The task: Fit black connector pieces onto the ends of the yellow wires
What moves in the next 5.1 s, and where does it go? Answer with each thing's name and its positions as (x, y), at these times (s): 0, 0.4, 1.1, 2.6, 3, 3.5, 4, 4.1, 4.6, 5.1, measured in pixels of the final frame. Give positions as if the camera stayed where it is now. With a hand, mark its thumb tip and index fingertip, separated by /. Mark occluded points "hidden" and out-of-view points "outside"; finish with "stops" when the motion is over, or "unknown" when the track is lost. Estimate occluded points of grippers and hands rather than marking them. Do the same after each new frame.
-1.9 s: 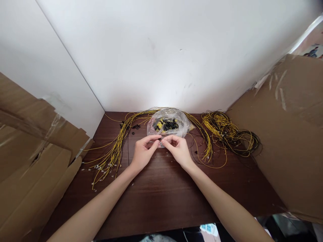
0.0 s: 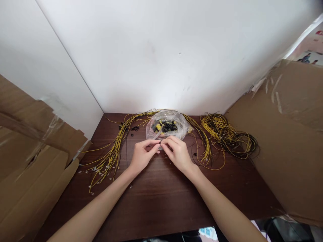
left hand: (161, 146)/(161, 142) (159, 145)/(160, 140) (160, 147)/(162, 145) (162, 148)/(164, 144) (160, 145)/(162, 143) (160, 144)/(159, 140) (144, 139)/(150, 150) (145, 141)/(150, 149) (146, 137)/(151, 130) (146, 137)/(147, 134)
right hand: (163, 145)/(160, 146) (167, 141)/(161, 142) (164, 146)/(163, 148) (165, 145)/(164, 149) (163, 145)/(161, 147) (162, 146)/(158, 143) (165, 144)/(161, 142) (165, 143)/(161, 141) (167, 141)/(164, 138) (167, 141)/(163, 138)

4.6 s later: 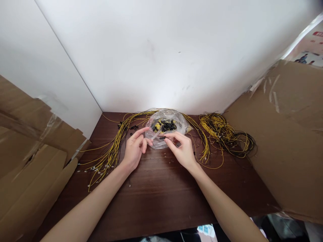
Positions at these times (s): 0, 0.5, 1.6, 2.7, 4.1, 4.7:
left hand: (145, 136)/(150, 129) (145, 137)/(147, 133) (160, 146)/(162, 142) (159, 145)/(159, 144) (158, 147)/(160, 150) (116, 156)/(115, 159)
right hand: (167, 140)/(163, 137) (166, 140)/(163, 137) (162, 144)/(159, 142) (161, 145)/(159, 144) (165, 142)/(162, 144) (165, 141)/(163, 144)

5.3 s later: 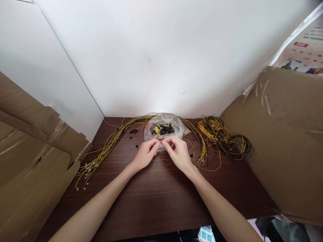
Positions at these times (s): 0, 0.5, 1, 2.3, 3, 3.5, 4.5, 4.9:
small black connector piece: (161, 142) (171, 136) hidden (150, 166) (154, 162) (153, 153) (162, 141) (162, 142)
left hand: (161, 144)/(160, 150) (166, 160)/(165, 161) (192, 130)/(192, 147) (139, 111)/(137, 113) (141, 110)/(138, 113) (143, 114)/(141, 115) (160, 141)/(163, 140) (161, 143)/(161, 143)
right hand: (164, 142)/(162, 145) (173, 136)/(171, 137) (180, 132)/(178, 134) (153, 163)/(153, 165) (158, 161)/(157, 163) (158, 154)/(157, 157) (165, 139)/(165, 142) (163, 141)/(164, 145)

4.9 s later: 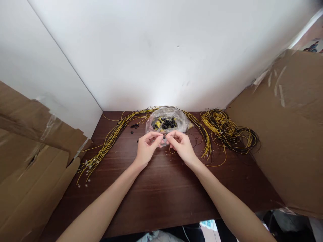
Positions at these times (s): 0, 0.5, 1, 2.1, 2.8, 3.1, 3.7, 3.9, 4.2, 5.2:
left hand: (164, 138)/(164, 138) (163, 139)/(164, 135) (159, 140)/(161, 139) (160, 140)/(161, 143) (160, 140)/(160, 142) (160, 140)/(159, 143) (161, 141)/(162, 139) (158, 139)/(161, 140) (158, 141)/(161, 140) (156, 141)/(158, 143)
right hand: (166, 136)/(167, 140) (167, 136)/(166, 137) (165, 138)/(164, 140) (163, 141)/(161, 144) (164, 141)/(161, 144) (163, 142)/(161, 141) (165, 140)/(162, 143) (165, 140)/(162, 142) (164, 141)/(162, 143) (163, 142)/(163, 144)

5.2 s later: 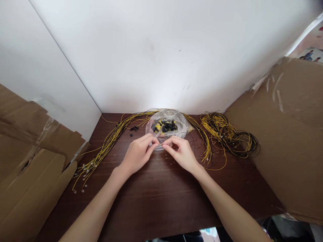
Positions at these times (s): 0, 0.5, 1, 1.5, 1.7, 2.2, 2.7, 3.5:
small black connector piece: (161, 144) (164, 144) (163, 145) (163, 144) (162, 144) (162, 144) (162, 144) (166, 133)
left hand: (157, 144)/(158, 147) (156, 143)/(157, 145) (156, 144)/(157, 147) (157, 141)/(159, 143) (158, 144)/(159, 146) (159, 144)/(161, 146) (159, 144)/(160, 146) (155, 141)/(159, 137)
right hand: (164, 145)/(163, 147) (164, 145)/(164, 146) (165, 146)/(163, 147) (165, 145)/(163, 147) (164, 146)/(163, 148) (163, 146)/(162, 148) (163, 146)/(162, 147) (168, 135)/(165, 136)

